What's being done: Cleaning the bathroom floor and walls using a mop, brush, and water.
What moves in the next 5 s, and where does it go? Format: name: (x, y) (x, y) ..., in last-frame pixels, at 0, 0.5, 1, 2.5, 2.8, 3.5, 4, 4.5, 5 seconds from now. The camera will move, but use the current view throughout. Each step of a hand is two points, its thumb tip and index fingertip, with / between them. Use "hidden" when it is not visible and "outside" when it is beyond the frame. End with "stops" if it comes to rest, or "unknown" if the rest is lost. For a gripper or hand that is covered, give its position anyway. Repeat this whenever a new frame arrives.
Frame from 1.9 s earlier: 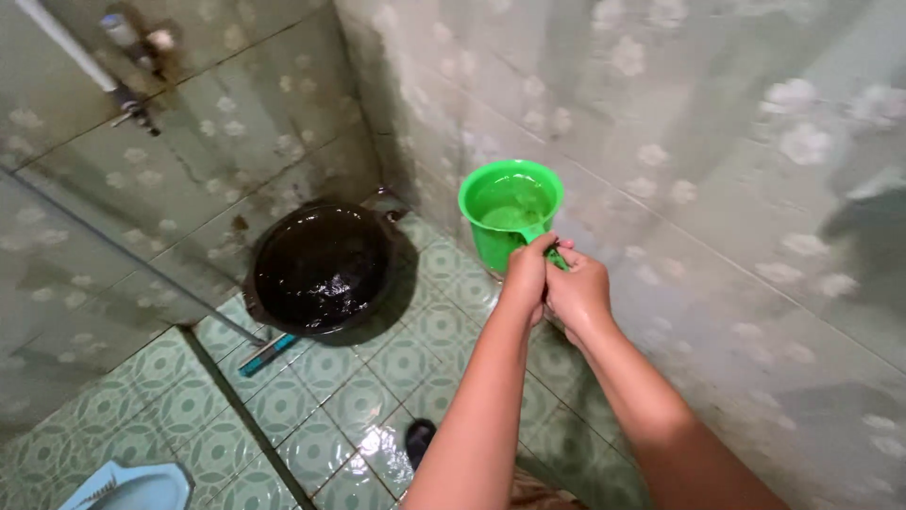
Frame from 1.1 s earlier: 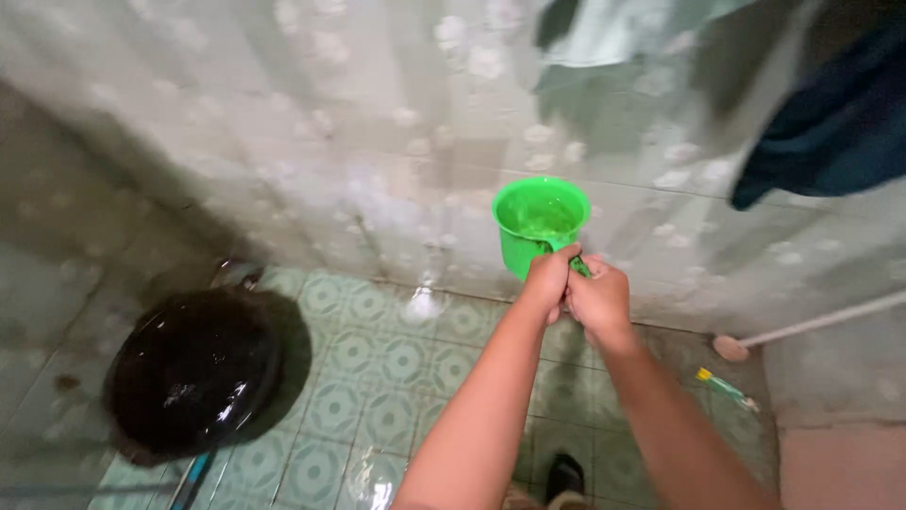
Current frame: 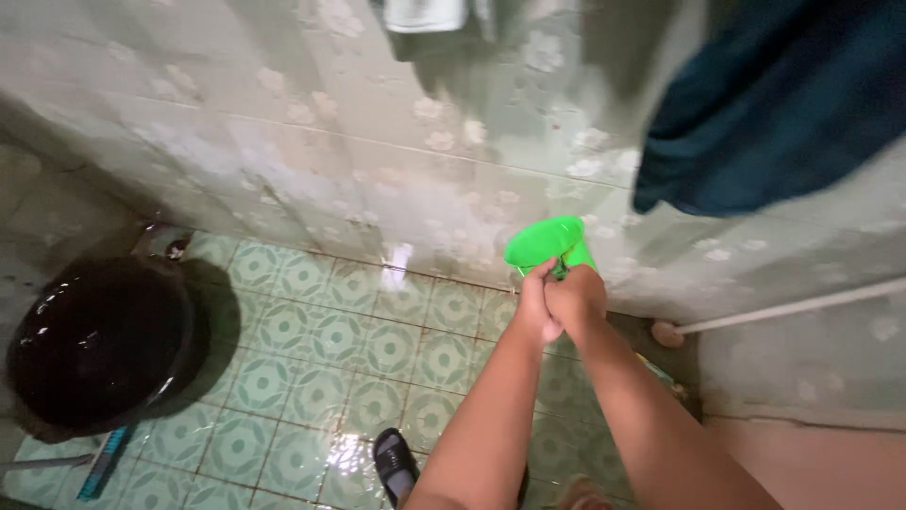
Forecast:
green plastic water dipper: (549, 249) (497, 225) (398, 214) (351, 214) (352, 224) (205, 302) (86, 419) (59, 465) (179, 296)
left hand: (553, 258)/(577, 259) (506, 237)/(526, 248) (395, 227)/(425, 230) (401, 221)/(404, 237) (410, 233)/(415, 243) (266, 287)/(277, 293) (138, 382)/(152, 382) (98, 435)/(121, 425) (188, 282)/(197, 277)
right hand: (550, 276)/(567, 280) (500, 251)/(518, 263) (396, 238)/(415, 241) (397, 251)/(408, 238) (415, 261)/(421, 245) (291, 308)/(294, 290) (151, 413)/(154, 381) (119, 446)/(128, 414) (191, 276)/(198, 285)

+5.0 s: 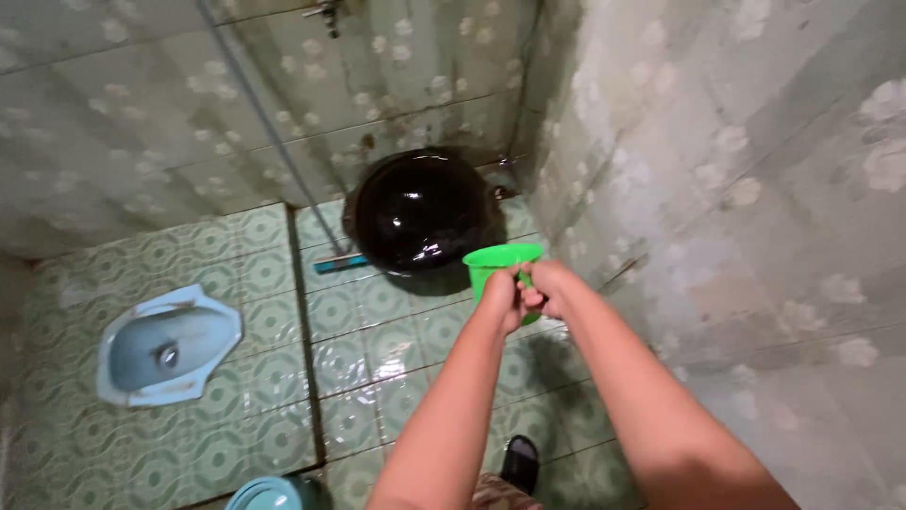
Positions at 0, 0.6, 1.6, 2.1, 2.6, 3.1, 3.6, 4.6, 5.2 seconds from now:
green plastic water dipper: (501, 268) (604, 293) (609, 221) (567, 229) (467, 235) (443, 226) (435, 193) (431, 214) (431, 214)
long-handled floor scrub brush: (263, 120) (263, 120) (263, 120) (263, 120) (263, 120) (263, 120) (263, 120) (319, 45) (336, 20)
left hand: (517, 266)/(526, 273) (622, 293)/(624, 298) (640, 247)/(646, 264) (586, 243)/(595, 259) (466, 232)/(470, 241) (410, 216)/(415, 219) (416, 155)/(420, 155) (306, 38)/(300, 38) outside/(311, 4)
right hand: (522, 265)/(519, 276) (616, 301)/(615, 299) (648, 249)/(648, 268) (590, 241)/(591, 266) (468, 227)/(463, 242) (420, 209)/(415, 222) (418, 148)/(421, 162) (315, 32)/(322, 33) (318, 11)/(333, 8)

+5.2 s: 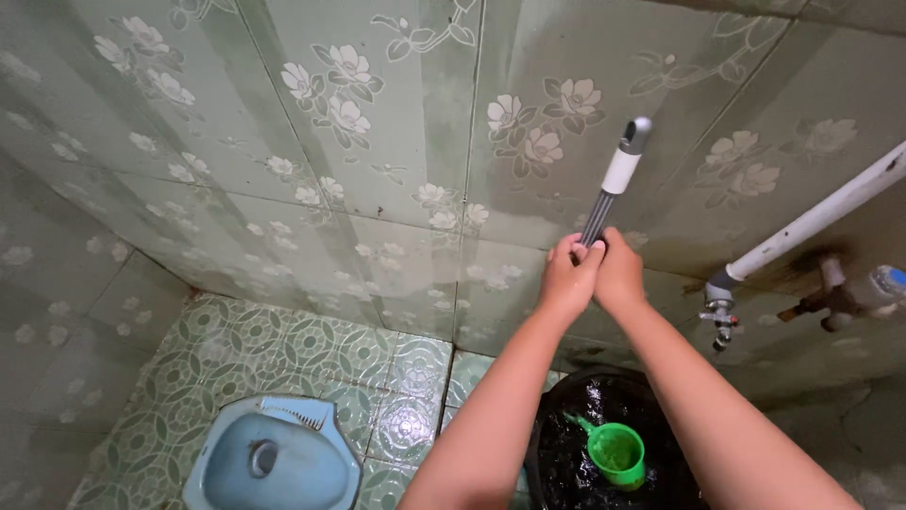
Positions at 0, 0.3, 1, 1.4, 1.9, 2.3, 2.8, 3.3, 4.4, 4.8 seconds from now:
long-handled floor scrub brush: (586, 244) (591, 253) (511, 367) (518, 476) outside outside outside outside outside outside
left hand: (600, 246)/(575, 235) (631, 247)/(594, 217) (553, 405)/(545, 389) outside outside outside outside unknown
right hand: (581, 247)/(598, 244) (590, 289)/(594, 284) (553, 485)/(550, 402) outside outside outside unknown

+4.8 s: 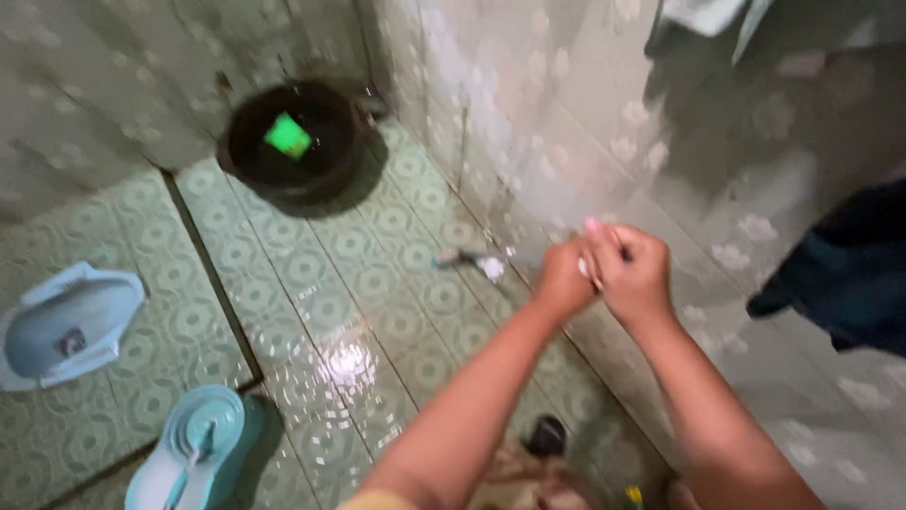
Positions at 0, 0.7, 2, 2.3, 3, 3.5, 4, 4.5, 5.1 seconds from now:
long-handled floor scrub brush: (532, 262) (601, 253) (541, 196) (525, 181) (521, 170) (536, 167) (516, 158) (514, 154) (503, 152)
left hand: (610, 257)/(605, 251) (670, 260)/(660, 256) (611, 217)/(601, 213) (613, 196)/(595, 193) (590, 204)/(584, 197) (617, 177)/(600, 177) (594, 176)/(583, 171) (594, 173)/(588, 169) (576, 176)/(580, 168)
right hand: (594, 221)/(602, 267) (669, 227)/(678, 259) (611, 159)/(618, 196) (606, 123)/(617, 165) (601, 123)/(605, 160) (640, 106)/(635, 148) (609, 96)/(609, 141) (603, 77)/(600, 126) (587, 81)/(583, 128)

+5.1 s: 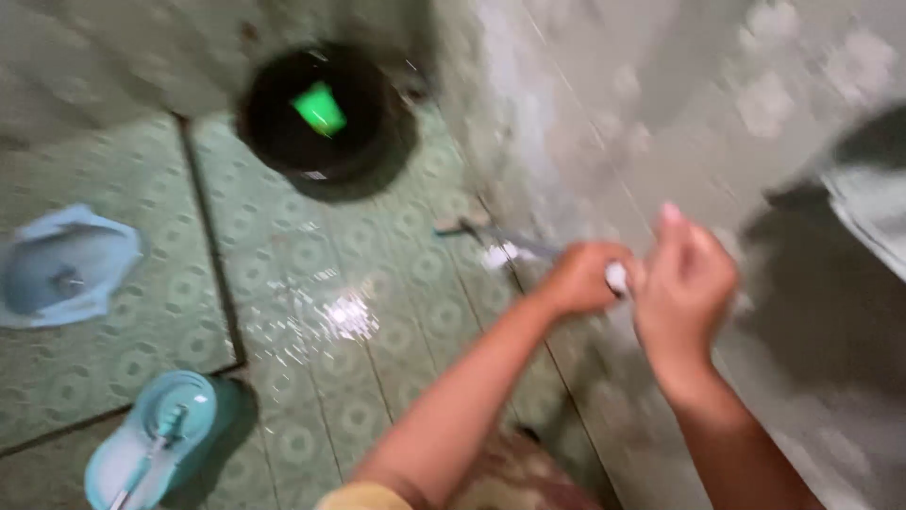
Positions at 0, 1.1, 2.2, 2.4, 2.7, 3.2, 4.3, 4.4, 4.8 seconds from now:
long-handled floor scrub brush: (539, 249) (524, 240) (522, 242) (534, 262) (523, 253) (529, 267) (603, 462) (612, 478) (584, 421)
left hand: (623, 287)/(630, 278) (607, 285)/(594, 277) (605, 294)/(594, 285) (651, 293)/(642, 286) (621, 299)/(607, 292) (638, 301)/(625, 292) (720, 500)/(703, 479) outside/(706, 504) (659, 490)/(646, 472)
right hand: (669, 218)/(647, 272) (626, 230)/(612, 270) (618, 245)/(616, 284) (692, 207)/(678, 261) (636, 238)/(624, 278) (679, 228)/(650, 276) (772, 497)/outside outside (694, 503)/outside

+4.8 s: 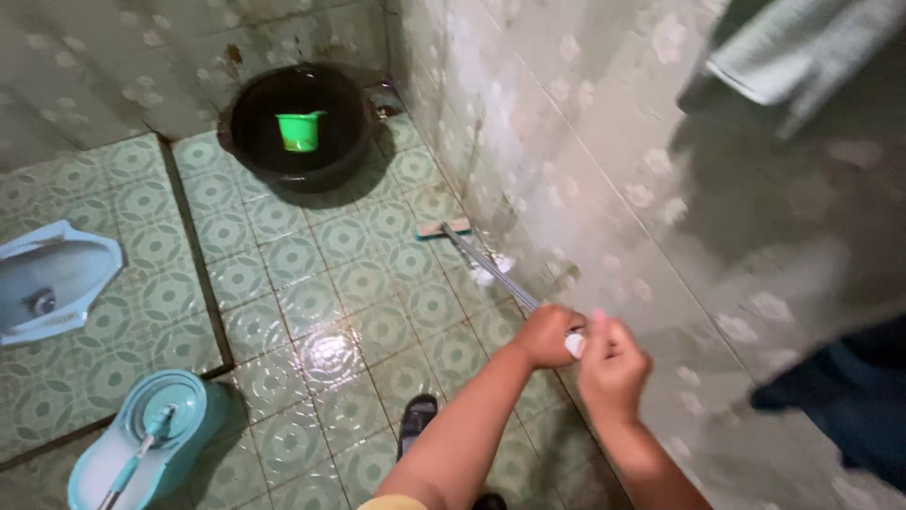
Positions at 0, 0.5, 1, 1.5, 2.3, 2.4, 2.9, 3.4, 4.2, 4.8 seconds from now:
long-handled floor scrub brush: (518, 292) (497, 205) (472, 173) (446, 158) (441, 162) (442, 174) (490, 348) (524, 470) outside (453, 499)
left hand: (585, 348)/(575, 338) (571, 249)/(553, 244) (549, 220)/(530, 216) (512, 202)/(497, 197) (516, 203)/(501, 201) (522, 205)/(508, 208) (582, 349)/(575, 351) (609, 434)/(603, 417) outside outside
right hand: (596, 314)/(593, 344) (582, 177)/(574, 214) (549, 150)/(540, 184) (512, 135)/(508, 166) (513, 120)/(508, 161) (516, 119)/(514, 164) (554, 317)/(576, 355) (598, 462)/(609, 486) outside outside

